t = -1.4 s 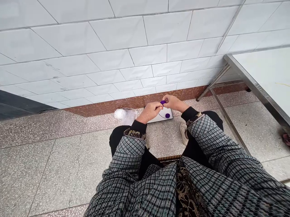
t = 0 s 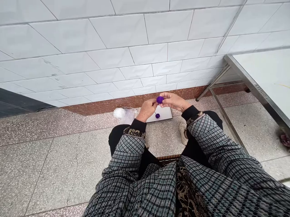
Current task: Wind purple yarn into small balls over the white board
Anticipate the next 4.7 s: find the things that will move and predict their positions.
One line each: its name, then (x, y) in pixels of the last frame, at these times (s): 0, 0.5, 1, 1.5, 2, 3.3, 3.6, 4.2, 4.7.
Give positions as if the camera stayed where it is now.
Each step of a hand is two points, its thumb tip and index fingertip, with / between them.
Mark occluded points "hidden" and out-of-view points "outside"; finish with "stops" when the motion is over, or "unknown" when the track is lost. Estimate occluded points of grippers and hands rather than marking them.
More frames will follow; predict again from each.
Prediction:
larger purple yarn ball: (160, 99) (163, 102) (162, 93) (160, 106) (163, 100) (161, 104) (160, 99) (161, 106) (162, 95)
left hand: (157, 103)/(159, 105) (159, 104)/(160, 107) (160, 105)/(162, 108) (156, 102)/(158, 104) (162, 108)/(164, 111) (156, 102)/(158, 104) (157, 103)/(159, 105) (156, 102)/(158, 104) (161, 109)/(164, 111)
right hand: (160, 103)/(160, 98) (164, 105)/(163, 101) (162, 97)/(163, 93) (162, 109)/(160, 105) (162, 102)/(164, 97) (160, 107)/(160, 105) (159, 101)/(160, 98) (162, 109)/(161, 105) (162, 98)/(163, 92)

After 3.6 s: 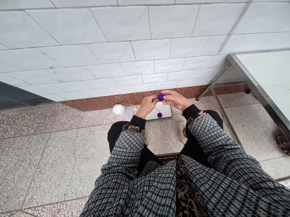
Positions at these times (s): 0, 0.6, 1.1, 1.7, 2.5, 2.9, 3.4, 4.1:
larger purple yarn ball: (161, 96) (161, 104) (163, 93) (160, 102) (160, 100) (165, 93) (161, 98) (160, 105)
left hand: (157, 100)/(159, 103) (156, 100)/(159, 102) (162, 107)/(164, 109) (156, 99)/(158, 102) (156, 99)/(158, 101) (163, 105)/(165, 108) (158, 99)/(160, 101) (156, 100)/(159, 102)
right hand: (160, 99)/(161, 95) (162, 107)/(161, 103) (163, 96)/(164, 90) (161, 106)/(159, 101) (161, 103)/(160, 99) (164, 96)/(165, 92) (161, 101)/(161, 96) (162, 108)/(160, 103)

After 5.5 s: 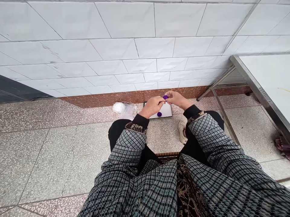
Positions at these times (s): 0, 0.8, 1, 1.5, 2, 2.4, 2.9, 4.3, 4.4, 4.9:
larger purple yarn ball: (165, 98) (164, 98) (164, 106) (163, 97) (159, 98) (162, 102) (164, 100) (168, 92) (165, 101) (165, 100)
left hand: (163, 102)/(165, 105) (163, 105)/(165, 108) (160, 103)/(162, 106) (159, 99)/(162, 96) (159, 100)/(160, 95) (160, 103)/(164, 97) (163, 108)/(163, 111) (162, 108)/(165, 110) (163, 108)/(165, 111) (164, 109)/(165, 112)
right hand: (164, 102)/(165, 97) (162, 98)/(166, 96) (163, 109)/(163, 105) (163, 98)/(164, 96) (162, 95)/(164, 96) (161, 100)/(162, 101) (162, 102)/(165, 98) (166, 94)/(168, 92) (165, 104)/(166, 100) (164, 102)/(165, 99)

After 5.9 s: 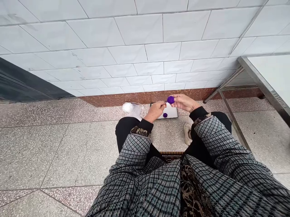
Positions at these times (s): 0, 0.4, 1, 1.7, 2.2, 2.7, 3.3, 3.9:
larger purple yarn ball: (170, 99) (170, 110) (170, 110) (172, 101) (171, 95) (170, 104) (172, 95) (175, 92)
left hand: (164, 106)/(166, 108) (167, 107)/(168, 111) (167, 106)/(167, 110) (170, 110)/(172, 113) (167, 107)/(168, 109) (167, 106)/(168, 109) (171, 111)/(171, 114) (167, 107)/(168, 110)
right hand: (170, 101)/(169, 98) (170, 111)/(168, 108) (172, 113)/(168, 111) (171, 103)/(171, 99) (170, 97)/(171, 94) (170, 108)/(169, 103) (171, 97)/(173, 94) (173, 92)/(174, 90)

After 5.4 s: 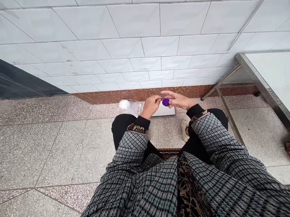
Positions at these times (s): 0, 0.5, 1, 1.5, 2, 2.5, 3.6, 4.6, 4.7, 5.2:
larger purple yarn ball: (166, 102) (167, 99) (167, 95) (166, 100) (167, 94) (166, 107) (169, 92) (170, 109) (171, 115) (174, 94)
left hand: (160, 100)/(162, 102) (164, 103)/(166, 106) (160, 101)/(163, 103) (163, 101)/(165, 104) (164, 102)/(165, 105) (162, 101)/(164, 104) (166, 104)/(168, 106) (169, 122)/(169, 125) (168, 119)/(168, 122) (171, 104)/(170, 107)
right hand: (167, 105)/(161, 95) (168, 103)/(166, 99) (166, 97)/(167, 93) (165, 103)/(164, 100) (166, 96)/(166, 94) (167, 109)/(165, 107) (167, 93)/(169, 91) (169, 111)/(172, 108) (169, 117)/(171, 114) (174, 95)/(175, 93)

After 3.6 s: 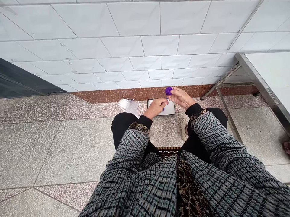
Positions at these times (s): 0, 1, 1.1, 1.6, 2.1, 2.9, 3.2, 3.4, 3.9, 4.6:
larger purple yarn ball: (169, 91) (170, 108) (171, 114) (174, 93) (169, 96) (174, 88) (173, 85) (171, 96) (170, 85) (168, 89)
left hand: (166, 103)/(167, 106) (169, 121)/(169, 124) (168, 118)/(167, 121) (171, 104)/(170, 107) (166, 89)/(164, 92) (165, 90)/(164, 94) (172, 99)/(170, 103) (168, 92)/(167, 96) (170, 98)/(168, 102) (164, 91)/(165, 94)
right hand: (167, 92)/(169, 90) (169, 110)/(171, 108) (169, 116)/(170, 113) (174, 94)/(175, 92) (170, 97)/(168, 93) (173, 90)/(171, 85) (172, 86)/(174, 83) (172, 97)/(170, 93) (170, 86)/(171, 83) (169, 91)/(168, 87)

